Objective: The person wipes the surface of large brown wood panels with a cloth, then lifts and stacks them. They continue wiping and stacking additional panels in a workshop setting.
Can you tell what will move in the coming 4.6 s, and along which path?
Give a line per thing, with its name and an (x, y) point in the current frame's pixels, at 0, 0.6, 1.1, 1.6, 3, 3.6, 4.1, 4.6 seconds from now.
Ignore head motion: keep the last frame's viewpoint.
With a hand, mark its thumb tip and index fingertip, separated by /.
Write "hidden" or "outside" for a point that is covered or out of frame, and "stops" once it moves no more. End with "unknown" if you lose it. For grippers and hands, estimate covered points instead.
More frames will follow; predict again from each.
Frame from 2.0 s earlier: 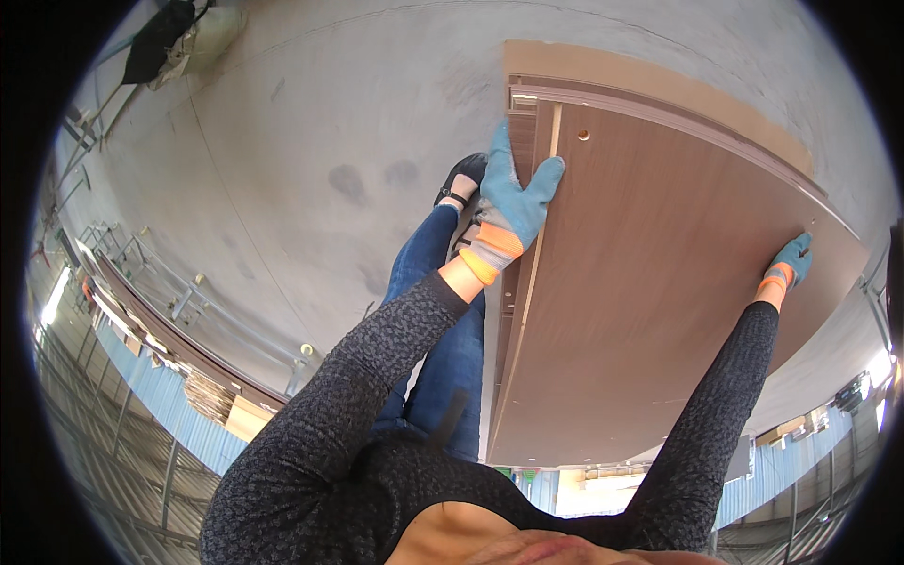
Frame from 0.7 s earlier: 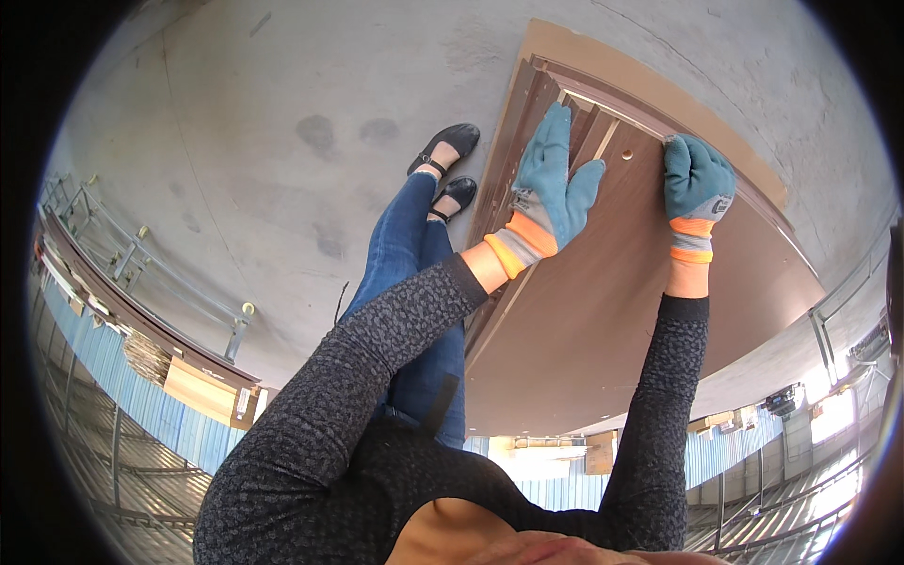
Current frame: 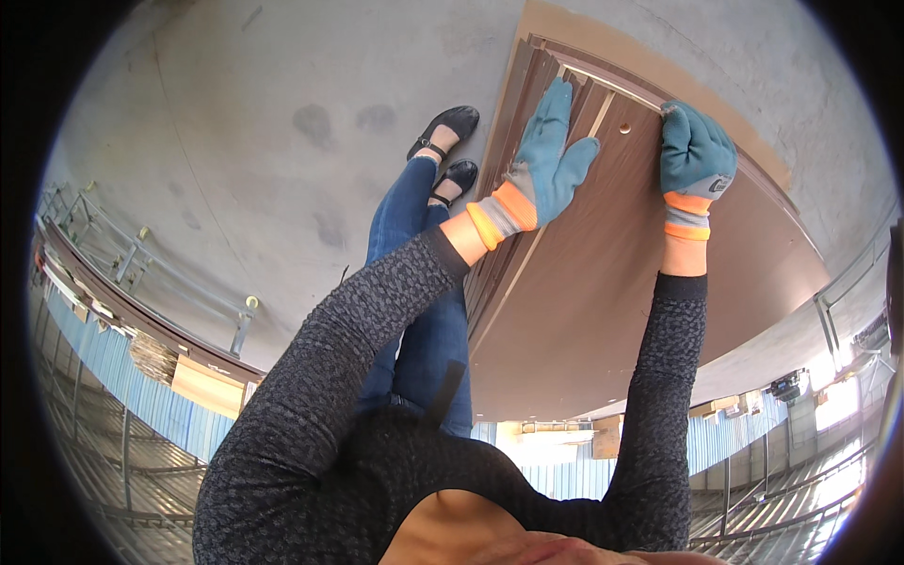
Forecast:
large brown wood panel: (621, 290) (615, 290) (629, 299) (629, 299) (629, 299) (629, 299) (623, 317) (633, 312)
left hand: (589, 147)/(556, 86) (590, 143)/(555, 83) (544, 129)/(557, 83) (465, 90)/(471, 59) (583, 166)/(586, 108) (723, 194)/(752, 165) (708, 128)/(701, 93) (688, 130)/(690, 104)
right hand: (670, 108)/(673, 110) (668, 104)/(670, 107) (492, 256)/(511, 208) (441, 260)/(451, 221) (407, 294)/(421, 272) (422, 317)/(431, 310) (675, 306)/(657, 316) (761, 152)/(768, 145)

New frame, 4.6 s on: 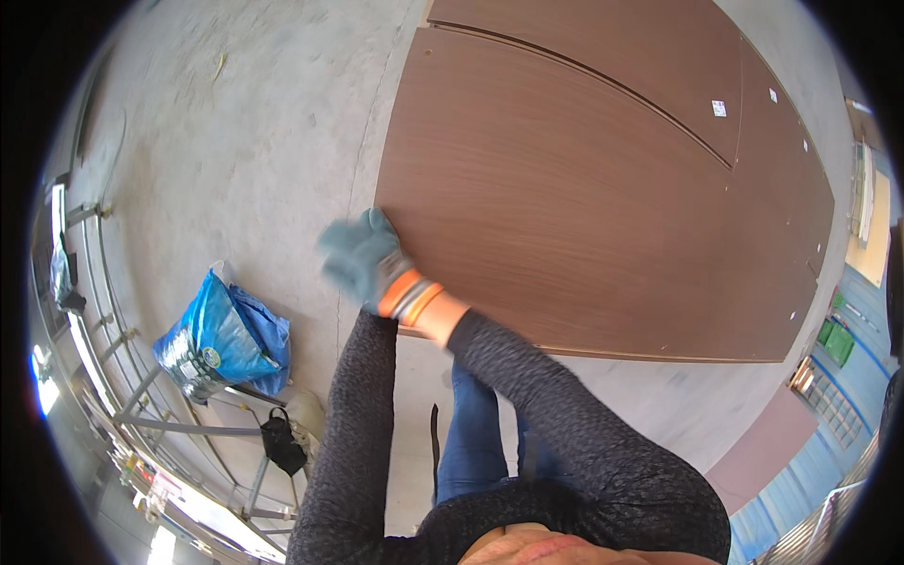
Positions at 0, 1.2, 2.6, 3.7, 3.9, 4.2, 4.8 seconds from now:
large brown wood panel: (600, 219) (564, 213) (613, 217) (637, 240) (632, 236) stops
left hand: (388, 225)/(376, 216) (385, 210)/(382, 211) (400, 228)/(392, 222) (551, 222)/(531, 203) stops
right hand: (331, 268)/(330, 244) (428, 64)/(429, 58) (381, 240)/(389, 229) (686, 167)/(688, 168) (669, 142)/(672, 143) (667, 138)/(670, 141) (673, 143)/(675, 144)

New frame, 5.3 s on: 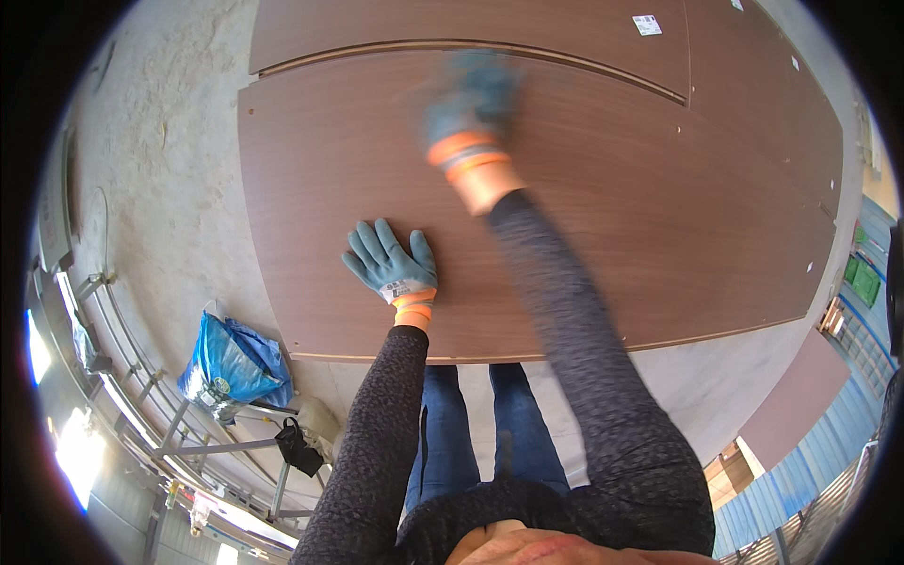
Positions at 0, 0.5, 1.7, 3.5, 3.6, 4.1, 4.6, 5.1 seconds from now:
large brown wood panel: (558, 191) (558, 191) (558, 191) (558, 191) (558, 191) (808, 269) stops
left hand: (417, 234)/(381, 221) (409, 232)/(376, 219) (552, 375)/(530, 358) (814, 232)/(815, 219) (815, 227)/(816, 214) (818, 196)/(815, 181) stops
right hand: (434, 101)/(459, 64) (409, 201)/(416, 180) (594, 433)/(584, 435) (791, 305)/(782, 306) stops

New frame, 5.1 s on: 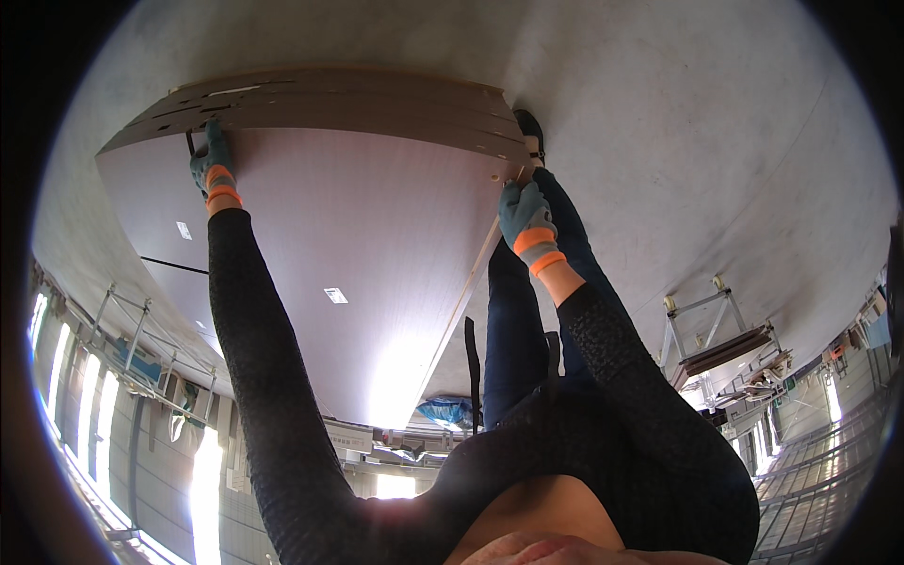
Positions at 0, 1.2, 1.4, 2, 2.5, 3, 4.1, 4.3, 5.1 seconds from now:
large brown wood panel: (350, 308) (329, 313) (315, 322) (304, 332) (301, 336) (301, 339) (333, 357) (339, 350) (315, 337)
left hand: (216, 121)/(207, 149) (343, 153)/(293, 158) (337, 169)/(295, 174) (340, 172)/(302, 176) (335, 170)/(300, 176) (342, 168)/(302, 171) (318, 179)/(289, 191) (317, 177)/(287, 197) (311, 105)/(284, 154)
right hand: (507, 182)/(518, 192) (521, 178)/(531, 180) (503, 153)/(525, 123) (264, 132)/(276, 115) (264, 126)/(274, 112) (264, 120)/(273, 110) (252, 112)/(268, 97) (248, 103)/(264, 89) (264, 111)/(272, 96)

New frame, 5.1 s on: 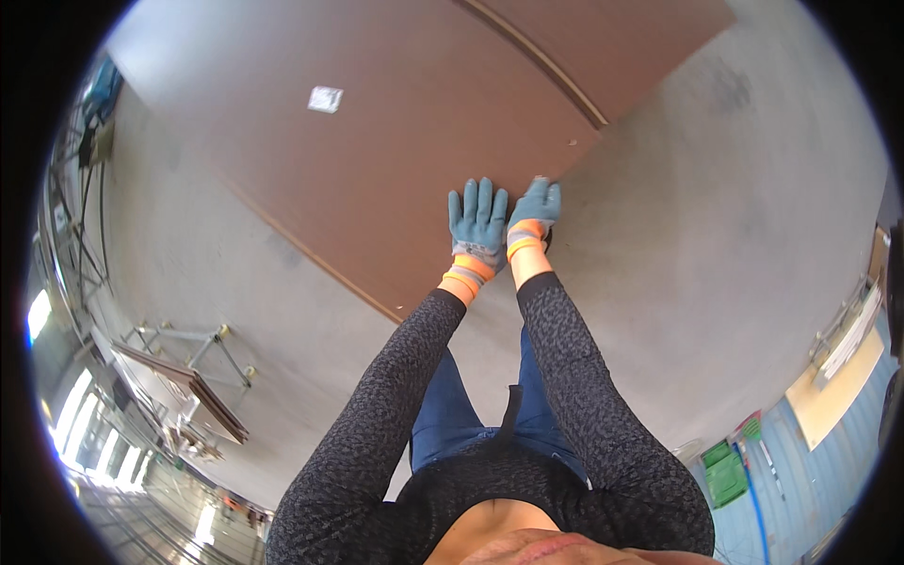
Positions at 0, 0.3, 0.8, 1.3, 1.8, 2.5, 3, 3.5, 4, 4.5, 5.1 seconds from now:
large brown wood panel: (304, 92) (323, 75) (342, 66) (343, 63) outside stops
left hand: (513, 229)/(502, 190) (540, 193)/(535, 153) (539, 189)/(534, 150) (543, 189)/(538, 151) (531, 174)/(500, 141) (390, 294)/(396, 286) (350, 374)/(360, 375) (286, 343)/(298, 346) (222, 309)/(227, 313) (155, 252)/(160, 256) (118, 188)/(119, 190)
right hand: (543, 177)/(546, 174) (599, 180)/(612, 166) (564, 161)/(556, 174) (568, 161)/(565, 174) (566, 147)/(564, 160) (435, 301)/(452, 299) (340, 260)/(352, 240) (279, 195)/(292, 185) (187, 107)/(193, 98) (154, 79)/(160, 73) (134, 49)/(139, 44)

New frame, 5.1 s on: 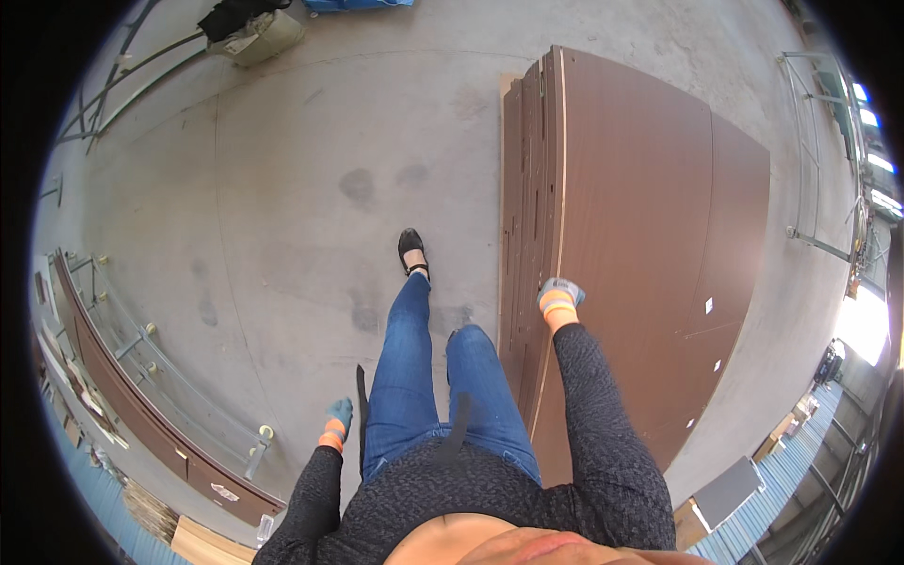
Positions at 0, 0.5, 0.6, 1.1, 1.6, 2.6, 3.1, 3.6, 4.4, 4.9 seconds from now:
left hand: (349, 392)/(355, 403) (330, 300)/(336, 310) (342, 287)/(350, 298) (375, 241)/(381, 253) (403, 230)/(413, 243) (415, 237)/(424, 251) (404, 221)/(409, 235) (377, 178)/(380, 195) (266, 331)/(277, 334) (224, 343)/(239, 341)
right hand: (550, 295)/(552, 294) (551, 141)/(549, 143) (545, 129)/(543, 130) (548, 118)/(546, 122) (544, 79)/(558, 72) (547, 79)/(557, 73) (543, 77)/(553, 69) (537, 81)/(550, 63) (394, 123)/(409, 121) (202, 125)/(209, 117)

